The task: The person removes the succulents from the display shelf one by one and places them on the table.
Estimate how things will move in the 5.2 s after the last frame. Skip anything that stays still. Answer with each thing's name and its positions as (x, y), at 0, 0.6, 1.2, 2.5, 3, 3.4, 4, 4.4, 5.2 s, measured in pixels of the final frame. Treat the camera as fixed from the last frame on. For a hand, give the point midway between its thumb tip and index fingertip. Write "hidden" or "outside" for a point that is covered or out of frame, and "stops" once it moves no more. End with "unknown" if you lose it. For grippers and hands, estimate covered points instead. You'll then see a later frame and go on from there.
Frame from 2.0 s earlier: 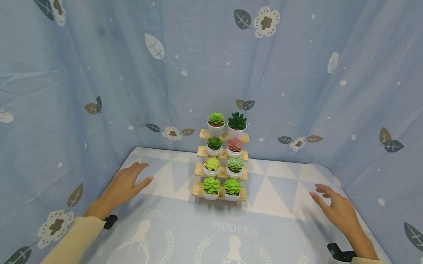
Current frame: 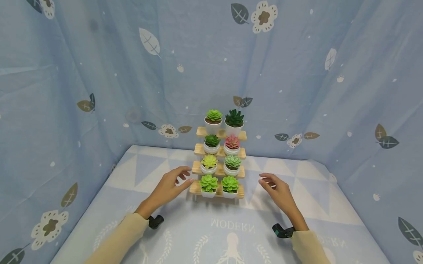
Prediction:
green succulent in square white pot: (209, 186) (209, 186) (209, 186) (210, 186) (209, 186) (209, 186) (202, 185) (193, 184) (172, 173)
left hand: (191, 175) (196, 177) (199, 178) (205, 185) (206, 186) (206, 187) (199, 186) (190, 185) (168, 173)
right hand: (258, 178) (249, 173) (241, 170) stops

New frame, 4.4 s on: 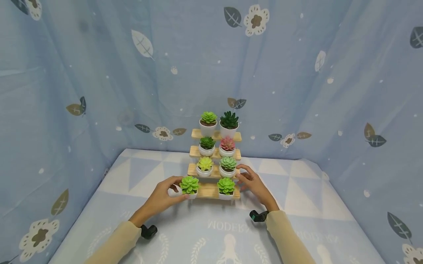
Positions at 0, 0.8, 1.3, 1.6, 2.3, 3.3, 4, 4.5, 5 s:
green succulent in square white pot: (190, 187) (167, 176) (159, 173) (155, 174) (147, 172) stops
left hand: (186, 188) (163, 176) (154, 174) (149, 174) (141, 172) (139, 172) (141, 163) (161, 167) (181, 177)

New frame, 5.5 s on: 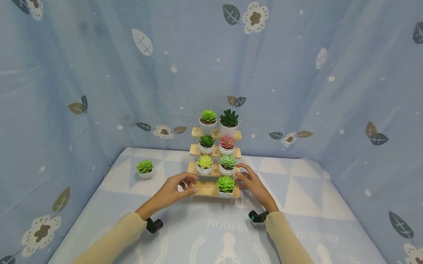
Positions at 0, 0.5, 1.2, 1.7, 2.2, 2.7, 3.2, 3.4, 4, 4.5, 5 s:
green succulent in square white pot: (226, 187) (226, 187) (226, 187) (226, 187) (226, 187) (226, 187) (226, 187) (224, 187) (216, 180) (207, 177) (194, 173)
left hand: (196, 185) (204, 187) (216, 189) (220, 188) (221, 188) (222, 187) (221, 188) (220, 187) (211, 180) (202, 177) (188, 173)

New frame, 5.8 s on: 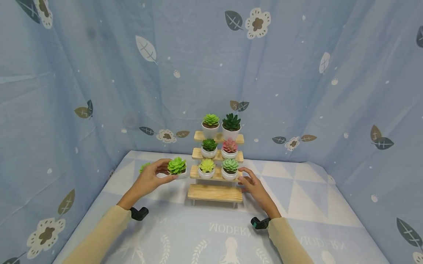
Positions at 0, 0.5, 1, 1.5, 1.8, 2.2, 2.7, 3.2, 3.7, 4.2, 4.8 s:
green succulent in square white pot: (177, 168) (169, 167) (169, 165) (169, 165) (169, 166) (169, 169) (168, 171) stops
left hand: (173, 168) (165, 167) (164, 166) (163, 166) (164, 168) (163, 170) (163, 170) (160, 171) (157, 171) (160, 167) (176, 165)

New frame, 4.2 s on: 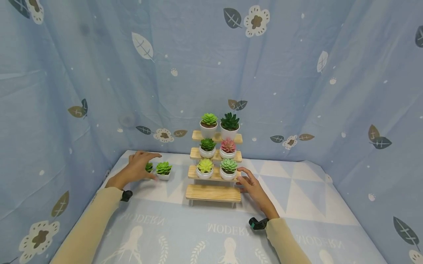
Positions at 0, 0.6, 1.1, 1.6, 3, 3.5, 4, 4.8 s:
left hand: (157, 167) (173, 165) (187, 168) (194, 170) (203, 169) (204, 168) (203, 168) (198, 169)

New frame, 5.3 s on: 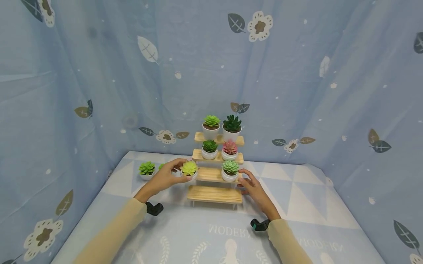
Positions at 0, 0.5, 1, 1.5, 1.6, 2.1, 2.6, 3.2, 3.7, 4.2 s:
yellow-green succulent in round white pot: (190, 171) (177, 173) (163, 175) (156, 180) (154, 181) (146, 183) (145, 185) (144, 186) (144, 185) (143, 189)
left hand: (188, 170) (176, 172) (162, 174) (154, 178) (153, 179) (146, 181) (144, 182) (143, 185) (142, 185) (141, 181)

